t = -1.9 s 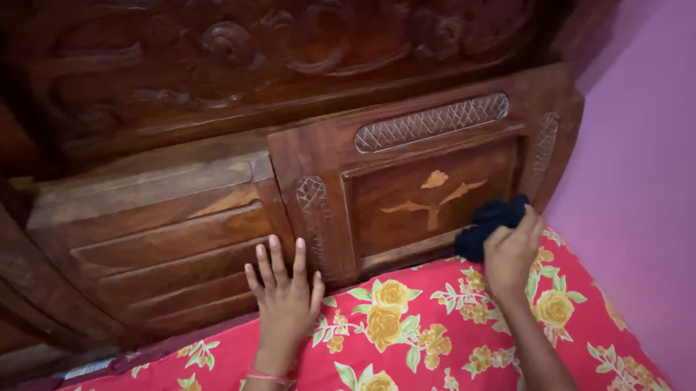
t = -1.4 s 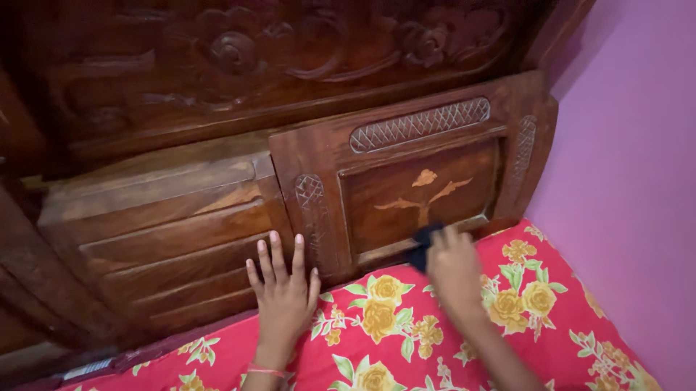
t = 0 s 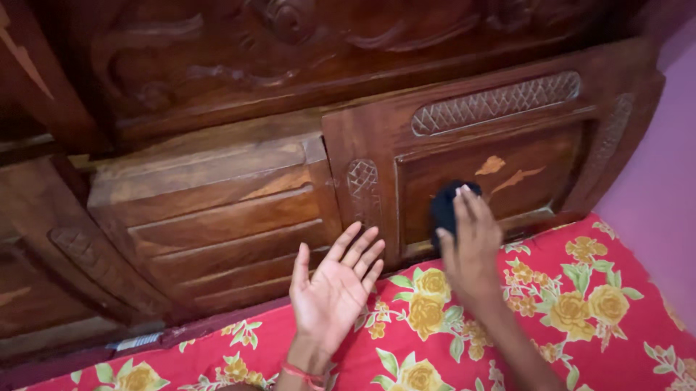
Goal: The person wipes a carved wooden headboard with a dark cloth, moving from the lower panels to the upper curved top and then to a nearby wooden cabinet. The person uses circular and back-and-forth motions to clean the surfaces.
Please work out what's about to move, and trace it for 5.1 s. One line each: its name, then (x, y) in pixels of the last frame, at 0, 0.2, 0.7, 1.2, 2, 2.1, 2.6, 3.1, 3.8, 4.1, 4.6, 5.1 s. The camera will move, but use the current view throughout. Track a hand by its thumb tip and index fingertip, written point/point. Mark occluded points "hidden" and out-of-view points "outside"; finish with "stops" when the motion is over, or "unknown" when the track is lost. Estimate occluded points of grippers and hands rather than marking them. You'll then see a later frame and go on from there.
dark navy cloth: (451, 211) (429, 236) (421, 229) (438, 199) (400, 187) (363, 154) (380, 236) (376, 183) (372, 128) (375, 136) (378, 236) (371, 212)
left hand: (303, 242)/(359, 224) (304, 238)/(362, 223) (292, 231)/(377, 216) (308, 241)/(360, 215) (384, 270)/(360, 228) (376, 266)/(350, 227) (333, 239)/(317, 203) (333, 240)/(317, 201) (338, 232)/(318, 197) (338, 236)/(316, 200) (340, 245)/(319, 204) (339, 241)/(321, 202)
right hand: (452, 230)/(465, 194) (429, 260)/(420, 221) (433, 256)/(418, 223) (424, 227)/(436, 185) (415, 224)/(407, 185) (377, 199)/(362, 157) (371, 269)/(368, 233) (345, 199)/(372, 154) (329, 100)/(339, 82) (339, 118)/(345, 91) (359, 256)/(366, 222) (377, 215)/(382, 201)

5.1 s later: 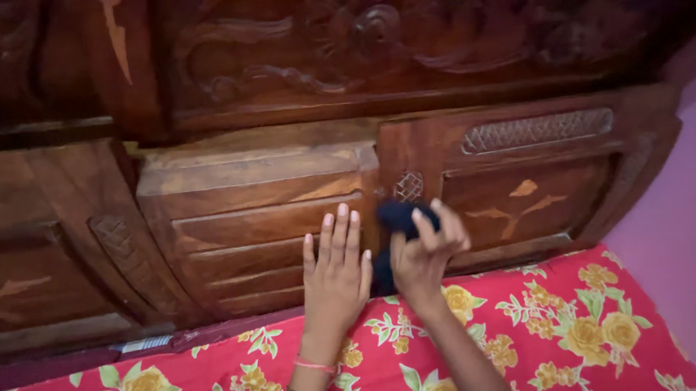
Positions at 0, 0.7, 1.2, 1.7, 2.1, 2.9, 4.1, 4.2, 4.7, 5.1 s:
dark navy cloth: (401, 226) (403, 206) (412, 219) (429, 198) (439, 268) (445, 191) (451, 168) (454, 166) (471, 160) (556, 136)
left hand: (367, 254)/(353, 214) (365, 251)/(349, 213) (368, 250)/(352, 211) (371, 252)/(353, 213) (373, 257)/(359, 216) stops
right hand: (405, 229)/(416, 216) (400, 213)/(408, 203) (416, 211)/(431, 200) (427, 194)/(435, 188) (426, 254)/(433, 247) (442, 166)/(455, 157) (431, 144)/(443, 105) (432, 140)/(443, 105) (476, 133)/(487, 100) (568, 106)/(584, 75)

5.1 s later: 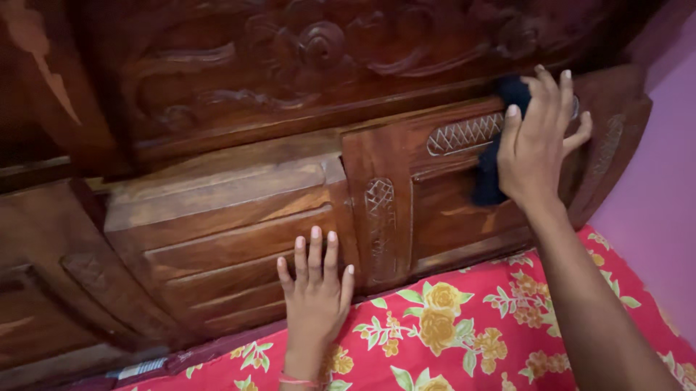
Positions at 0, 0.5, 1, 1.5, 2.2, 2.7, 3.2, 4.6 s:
dark navy cloth: (506, 141) (417, 171) (472, 134) outside outside outside outside outside
left hand: (348, 270)/(329, 236) (352, 269)/(327, 236) (361, 256)/(345, 222) outside outside outside outside outside
right hand: (513, 112)/(526, 81) (373, 173)/(369, 131) (479, 137)/(476, 99) outside outside outside outside outside

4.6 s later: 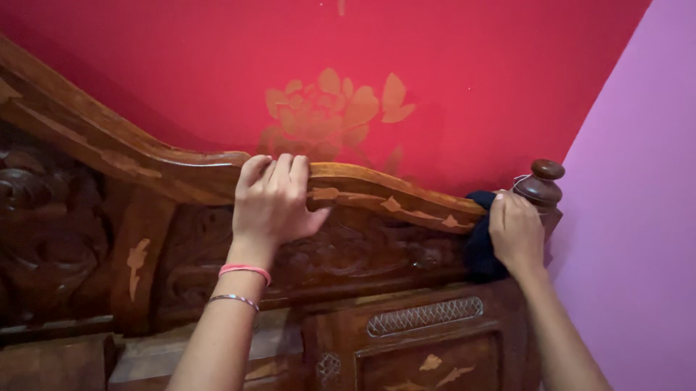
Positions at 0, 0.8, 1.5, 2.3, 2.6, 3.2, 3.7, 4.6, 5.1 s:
dark navy cloth: (484, 236) (326, 212) (456, 240) (345, 212) (345, 212) (461, 231) (385, 214) (359, 215) (434, 244)
left hand: (325, 196)/(298, 173) (315, 200)/(293, 170) (317, 198)/(293, 171) (308, 203)/(290, 164) (312, 200)/(293, 166) (311, 196)/(286, 165) (285, 217)/(263, 151) (219, 203)/(223, 174) (205, 198)/(208, 168)
right hand: (502, 198)/(497, 199) (326, 171)/(331, 160) (474, 216)/(475, 202) (309, 164)/(309, 158) (327, 164)/(328, 162) (482, 195)/(477, 200) (344, 188)/(367, 169) (329, 209)/(336, 172) (442, 215)/(443, 199)

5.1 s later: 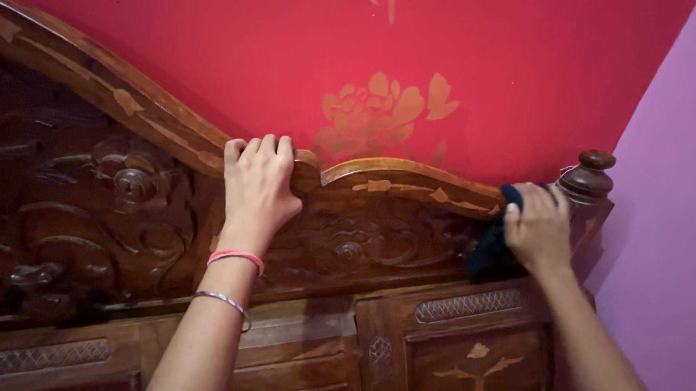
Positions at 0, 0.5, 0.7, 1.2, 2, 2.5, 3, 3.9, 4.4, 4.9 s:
dark navy cloth: (502, 234) (490, 214) (445, 199) (404, 195) (409, 205) (454, 214) (456, 216) (470, 203) (473, 204) (476, 205)
left hand: (281, 185)/(285, 157) (288, 183)/(290, 154) (294, 180)/(296, 153) (299, 184)/(302, 159) (301, 180)/(305, 155) (315, 182)/(320, 153) (316, 182)/(324, 155) (318, 191)/(310, 149) (312, 184)/(313, 152) (389, 181)/(364, 142)
right hand: (512, 204)/(512, 187) (483, 171)/(479, 171) (414, 154)/(410, 151) (357, 169)/(364, 160) (410, 167)/(413, 160) (460, 170)/(458, 181) (463, 177)/(462, 186) (474, 150)/(475, 164) (474, 164)/(473, 172) (467, 155)/(473, 172)

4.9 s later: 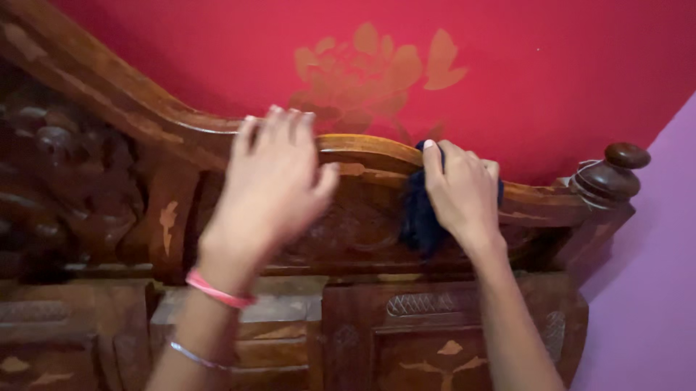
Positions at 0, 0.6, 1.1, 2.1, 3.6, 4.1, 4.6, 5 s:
dark navy cloth: (430, 204) (401, 189) (502, 233) (488, 225) (484, 204) (349, 162) (440, 188) (425, 189)
left hand: (325, 165)/(299, 114) (362, 167)/(344, 122) (382, 169)/(355, 129) (367, 162)/(346, 119) (288, 133)/(287, 83) (317, 122)/(315, 98) (339, 127)/(335, 111) (410, 139)/(377, 119)
right hand: (430, 144)/(437, 164) (391, 161)/(391, 128) (522, 185)/(522, 194) (514, 174)/(512, 174) (468, 200)/(488, 165) (337, 192)/(323, 153) (450, 182)/(442, 147) (460, 124)/(440, 104)

